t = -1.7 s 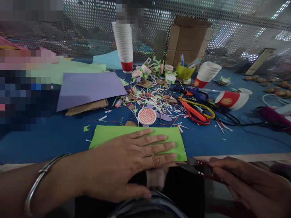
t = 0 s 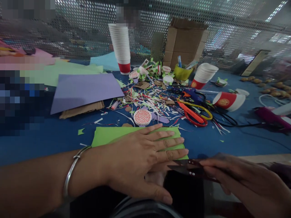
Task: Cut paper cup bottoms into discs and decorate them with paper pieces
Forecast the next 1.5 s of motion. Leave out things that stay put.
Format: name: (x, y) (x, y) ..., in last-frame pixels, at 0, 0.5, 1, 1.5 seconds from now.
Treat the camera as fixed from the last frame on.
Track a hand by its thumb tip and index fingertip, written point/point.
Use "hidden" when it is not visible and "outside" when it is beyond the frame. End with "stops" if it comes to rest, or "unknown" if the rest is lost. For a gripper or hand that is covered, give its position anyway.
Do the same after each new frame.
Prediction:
dark red-handled scissors: (195, 169) (184, 171) (184, 170) (177, 170)
left hand: (170, 201)/(188, 154) (171, 211)/(189, 151) (123, 200)/(149, 162) (120, 214)/(148, 162)
right hand: (208, 169)/(200, 165) (198, 171)/(190, 167) (197, 173)/(189, 166) (191, 174)/(184, 168)

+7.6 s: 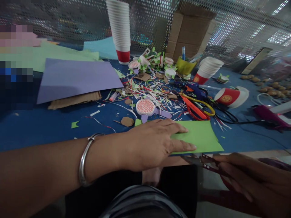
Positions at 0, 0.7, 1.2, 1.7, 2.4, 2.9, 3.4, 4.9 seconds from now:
bright green paper sheet: (180, 136) (180, 136) (180, 136) (180, 136) (180, 136) (184, 140) stops
dark red-handled scissors: (208, 163) (194, 163) (198, 166) (184, 166) (172, 167) (172, 168) (170, 166) (161, 167)
left hand: (185, 161)/(195, 149) (182, 164)/(195, 147) (183, 165)/(195, 149) (177, 165)/(194, 148) (183, 153)/(192, 144) (183, 153)/(192, 140) (185, 153)/(192, 138) (178, 152)/(190, 142)
right hand: (222, 165)/(216, 160) (207, 167)/(200, 159) (213, 173)/(201, 160) (202, 171)/(191, 158) (189, 170)/(176, 163) (185, 183)/(176, 164) (185, 182)/(174, 164) (179, 182)/(165, 166)

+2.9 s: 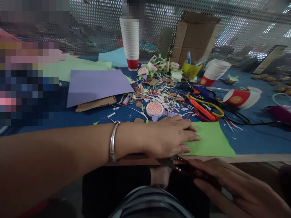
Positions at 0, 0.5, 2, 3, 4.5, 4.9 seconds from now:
bright green paper sheet: (193, 139) (194, 139) (193, 139) (198, 139) (163, 87) (147, 67)
dark red-handled scissors: (182, 165) (180, 164) (171, 164) hidden (203, 120) (203, 120)
narrow green paper strip: hidden hidden hidden hidden (164, 102) (153, 77)
left hand: (192, 151)/(201, 139) (195, 150)/(202, 137) (188, 149)/(199, 141) (191, 152)/(196, 141) (152, 97)/(152, 63) (142, 80)/(133, 53)
right hand: (196, 179)/(186, 161) (195, 179)/(184, 161) (189, 177)/(176, 162) unknown

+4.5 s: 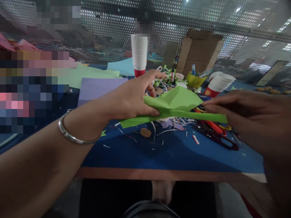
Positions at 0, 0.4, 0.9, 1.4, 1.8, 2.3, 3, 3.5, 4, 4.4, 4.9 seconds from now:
bright green paper sheet: (174, 101) (158, 81) (160, 87) (159, 93) stops
narrow green paper strip: (174, 114) (163, 89) (170, 93) (180, 90) (160, 80) (161, 89) (171, 97) (164, 98) (167, 107) (170, 117) (173, 113)
left hand: (162, 110)/(163, 77) (152, 93)/(145, 67) (155, 99)/(151, 74) (165, 98)/(175, 85) (162, 80)/(159, 78) (163, 94)/(158, 93) (171, 109)/(167, 105) (173, 96)/(171, 98) (178, 105)/(171, 113) (178, 114)/(174, 123) (180, 135)/(177, 135)

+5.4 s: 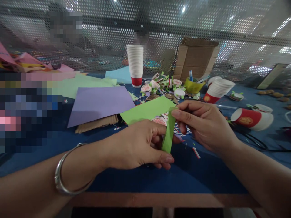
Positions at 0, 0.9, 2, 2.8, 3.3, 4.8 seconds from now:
narrow green paper strip: (169, 131) (164, 124) (166, 117) (164, 118) (163, 120) (160, 120)
left hand: (178, 163)/(178, 150) (172, 117)/(161, 121) (167, 128)/(164, 128) (166, 128)/(164, 128) (163, 129)/(164, 130) (163, 118)/(156, 116)
right hand: (170, 116)/(173, 117) (173, 117)/(170, 112) (168, 125)/(169, 122) (165, 125)/(168, 120) (166, 126)/(168, 119) (172, 128)/(166, 124)

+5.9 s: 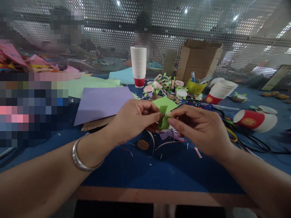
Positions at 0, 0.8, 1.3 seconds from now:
narrow green paper strip: (163, 119) (166, 123) (165, 128)
left hand: (170, 119)/(162, 118) (167, 125)/(165, 128) (164, 129)/(163, 133)
right hand: (168, 121)/(168, 121) (166, 122)/(168, 112) (164, 128)/(168, 123)

